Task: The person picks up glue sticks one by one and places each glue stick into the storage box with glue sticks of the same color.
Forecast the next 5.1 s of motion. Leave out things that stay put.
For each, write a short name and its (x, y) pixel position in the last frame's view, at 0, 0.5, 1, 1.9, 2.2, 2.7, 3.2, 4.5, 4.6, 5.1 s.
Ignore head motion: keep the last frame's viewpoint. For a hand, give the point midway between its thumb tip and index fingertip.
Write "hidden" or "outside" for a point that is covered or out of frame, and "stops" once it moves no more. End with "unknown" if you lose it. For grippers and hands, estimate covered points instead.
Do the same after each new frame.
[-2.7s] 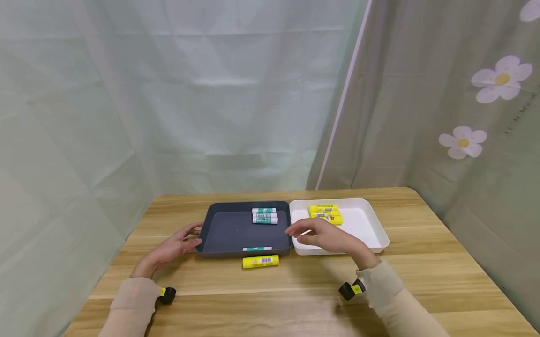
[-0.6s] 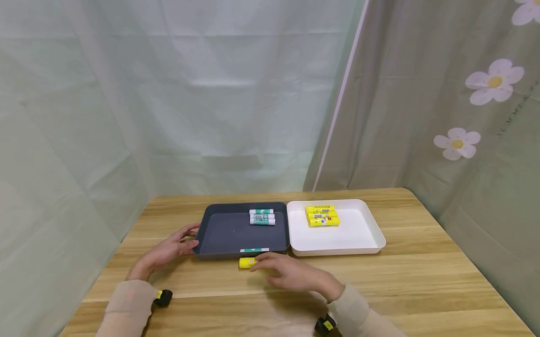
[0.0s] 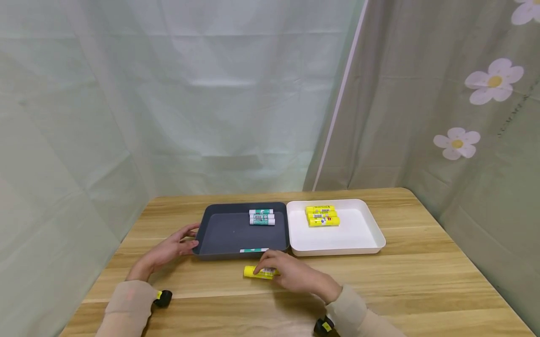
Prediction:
yellow glue stick: (262, 272) (266, 276) (267, 277) (270, 270) (273, 264) (277, 258) (279, 256) (322, 215) (323, 214) (329, 213)
right hand: (256, 277) (260, 276) (258, 278) (263, 272) (267, 265) (268, 261) (271, 258) (313, 217) (315, 216) (320, 214)

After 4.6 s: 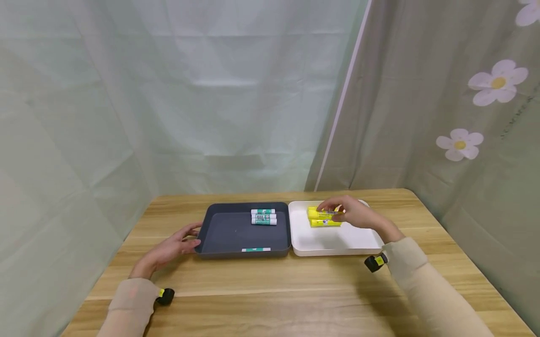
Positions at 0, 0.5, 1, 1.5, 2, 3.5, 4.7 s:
yellow glue stick: (325, 214) (330, 213) (332, 214) (331, 217) (330, 220) (327, 227) (329, 228)
right hand: (316, 216) (321, 214) (324, 215) (324, 219) (324, 223) (321, 228) (322, 228)

